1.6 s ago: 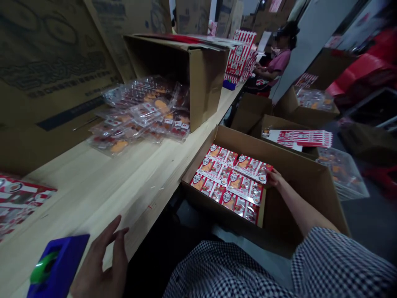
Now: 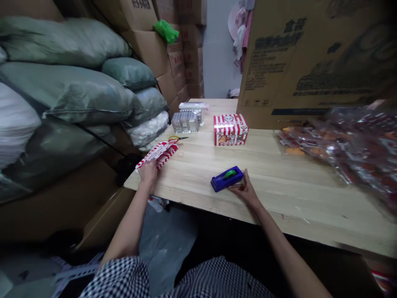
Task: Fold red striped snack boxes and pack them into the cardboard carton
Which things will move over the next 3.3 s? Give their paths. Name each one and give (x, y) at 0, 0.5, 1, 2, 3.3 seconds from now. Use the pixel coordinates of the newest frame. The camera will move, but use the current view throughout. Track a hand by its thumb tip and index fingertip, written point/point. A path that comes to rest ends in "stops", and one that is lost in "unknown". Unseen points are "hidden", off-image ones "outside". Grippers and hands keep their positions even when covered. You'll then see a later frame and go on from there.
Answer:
flat red striped snack box: (157, 156) (187, 161) (270, 210) (274, 247) (269, 257)
blue tape dispenser: (227, 179) (211, 169) stops
left hand: (153, 164)/(154, 163) (170, 171)/(167, 162) (255, 222)/(242, 196) (250, 209)/(245, 194) (244, 215)/(244, 218)
right hand: (232, 189)/(248, 172) (223, 169)/(224, 161) (271, 213)/(277, 200) (272, 232)/(265, 220) (275, 227)/(269, 224)

